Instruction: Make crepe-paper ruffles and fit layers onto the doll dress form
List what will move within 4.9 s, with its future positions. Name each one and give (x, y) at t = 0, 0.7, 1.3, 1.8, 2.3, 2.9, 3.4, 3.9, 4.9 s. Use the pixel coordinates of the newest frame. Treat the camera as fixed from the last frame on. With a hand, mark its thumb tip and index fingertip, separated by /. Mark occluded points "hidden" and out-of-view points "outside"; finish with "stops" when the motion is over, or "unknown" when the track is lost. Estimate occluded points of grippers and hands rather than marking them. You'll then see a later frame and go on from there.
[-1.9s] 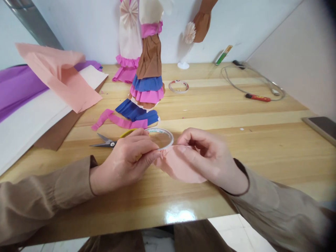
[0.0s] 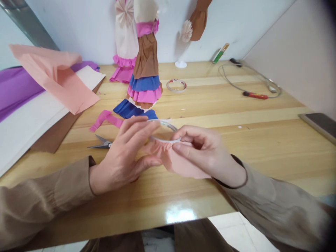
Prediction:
white double-sided tape roll: (163, 132) (164, 122) (166, 118) (159, 142) (159, 141) (153, 137) (156, 139) (156, 140) (158, 141)
peach crepe-paper ruffle: (176, 158) (171, 146) (174, 142) (176, 169) (173, 169) (171, 161) (175, 164) stops
left hand: (162, 161)/(162, 134) (168, 165)/(155, 174) (166, 162)/(145, 176) (161, 161)/(158, 164) (160, 153)/(146, 168) (156, 152)/(144, 167) (158, 152)/(145, 168) (160, 153)/(146, 167) (159, 154)/(148, 169)
right hand: (171, 146)/(175, 146) (177, 135)/(179, 137) (178, 131)/(181, 135) (166, 155)/(165, 153) (170, 158)/(163, 145) (165, 162)/(167, 131) (171, 150)/(183, 156) (170, 158)/(173, 164) (173, 153)/(188, 162)

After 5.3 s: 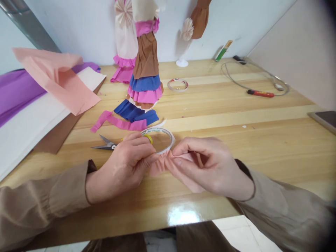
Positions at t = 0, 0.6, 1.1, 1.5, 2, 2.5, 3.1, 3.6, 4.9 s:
white double-sided tape roll: (158, 141) (154, 138) (155, 137) (154, 137) (153, 136) (155, 139) (156, 140) (158, 143) (157, 121)
peach crepe-paper ruffle: (175, 168) (173, 160) (184, 169) (184, 167) (181, 168) (179, 168) (177, 170) (176, 172) (174, 147)
left hand: (158, 154)/(148, 168) (154, 151)/(148, 163) (152, 158)/(150, 163) (151, 155)/(150, 162) (152, 154)/(148, 162) (155, 152)/(149, 163) (158, 155)/(148, 168) (158, 157)/(147, 170) (181, 187)/(172, 174)
right hand: (174, 158)/(180, 165) (174, 148)/(177, 154) (176, 153)/(184, 162) (178, 154)/(189, 158) (173, 155)/(180, 162) (176, 152)/(179, 161) (170, 156)/(177, 165) (169, 156)/(189, 167) (179, 135)/(179, 139)

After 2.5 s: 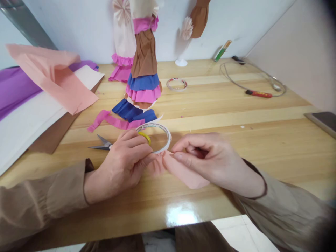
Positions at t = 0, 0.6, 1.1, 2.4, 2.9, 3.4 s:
white double-sided tape roll: (153, 139) (154, 140) (156, 143) (155, 121) (164, 123) (157, 130)
peach crepe-paper ruffle: (177, 168) (175, 170) (174, 172) (172, 147) (169, 151) (169, 162)
left hand: (153, 152)/(147, 164) (156, 155)/(145, 168) (156, 157)/(145, 171) (178, 188)/(170, 175) (164, 159)/(147, 179) (145, 150)/(139, 169)
right hand: (174, 152)/(177, 161) (168, 157)/(175, 166) (167, 156)/(187, 167) (177, 135)/(178, 139) (174, 139)/(177, 140) (167, 140)/(172, 142)

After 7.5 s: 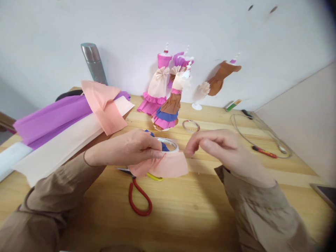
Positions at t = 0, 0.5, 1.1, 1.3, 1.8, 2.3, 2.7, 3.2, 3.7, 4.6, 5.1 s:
white double-sided tape roll: (165, 146) (166, 140) (162, 134) (163, 135) (164, 138) (165, 138) (163, 138) (168, 138) (164, 136) stops
peach crepe-paper ruffle: (162, 165) (177, 162) (177, 158) (174, 156) (177, 161) (178, 160) (175, 159) (171, 155) (174, 155) stops
left hand: (164, 154)/(145, 162) (169, 154)/(151, 164) (165, 145)/(153, 156) (165, 146)/(153, 157) (165, 149)/(154, 159) (166, 150)/(155, 160) (169, 151)/(157, 161) (168, 146)/(157, 154) (167, 149)/(154, 154) (163, 146)/(152, 153) (163, 147)/(154, 156)
right hand: (191, 139)/(187, 152) (182, 150)/(195, 150) (178, 151)/(189, 161) (174, 153)/(181, 158) (177, 151)/(178, 159) (178, 148)/(188, 156) (174, 146)/(184, 151) (179, 149)/(186, 154) (177, 148)/(183, 151) (178, 145)/(185, 151) (175, 149)/(176, 153)

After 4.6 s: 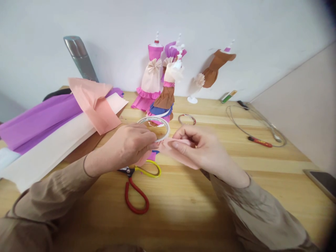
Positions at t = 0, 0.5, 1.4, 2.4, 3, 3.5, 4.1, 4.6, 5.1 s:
white double-sided tape roll: (154, 130) (155, 130) (154, 129) (155, 131) (155, 135) (177, 108) (173, 114) (174, 115) (160, 140)
peach crepe-paper ruffle: (169, 150) (169, 151) (168, 151) (168, 150) (167, 157) (188, 132) (170, 138) (168, 137) (158, 168)
left hand: (155, 143)/(145, 151) (156, 144)/(147, 153) (159, 141)/(146, 150) (158, 143)/(147, 153) (163, 152)/(149, 157) (146, 122)/(148, 134) (172, 160)/(165, 165) (176, 164)/(157, 175) (162, 149)/(151, 160)
right hand: (170, 141)/(178, 147) (167, 145)/(169, 149) (164, 142)/(167, 149) (165, 139)/(172, 148) (166, 150)/(163, 147) (195, 124)/(194, 130) (180, 131)/(181, 133) (181, 130)/(179, 132) (165, 151)/(165, 157)

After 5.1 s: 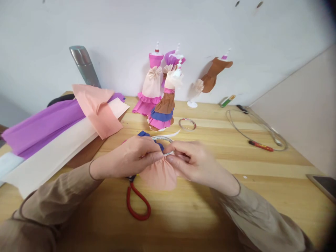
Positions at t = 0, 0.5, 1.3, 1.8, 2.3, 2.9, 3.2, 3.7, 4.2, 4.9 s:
white double-sided tape roll: (162, 145) (143, 167) (146, 166) (156, 142) (158, 143) (158, 145) (156, 140) stops
peach crepe-paper ruffle: (160, 172) (163, 173) (166, 174) (164, 165) (161, 163) (162, 165) (163, 161) (165, 155) (164, 156) (168, 153)
left hand: (164, 153)/(154, 165) (164, 153)/(147, 163) (166, 158)/(153, 170) (164, 158)/(146, 162) (158, 151)/(153, 158) (162, 152)/(150, 158) (163, 151)/(151, 157) stops
right hand: (167, 156)/(167, 161) (168, 151)/(169, 155) (171, 149)/(172, 155) (171, 148)/(175, 154) (167, 150)/(170, 156) (164, 152)/(168, 157) (167, 150)/(172, 157) (167, 152)/(170, 159) (166, 153)/(169, 161) (167, 149)/(175, 156)

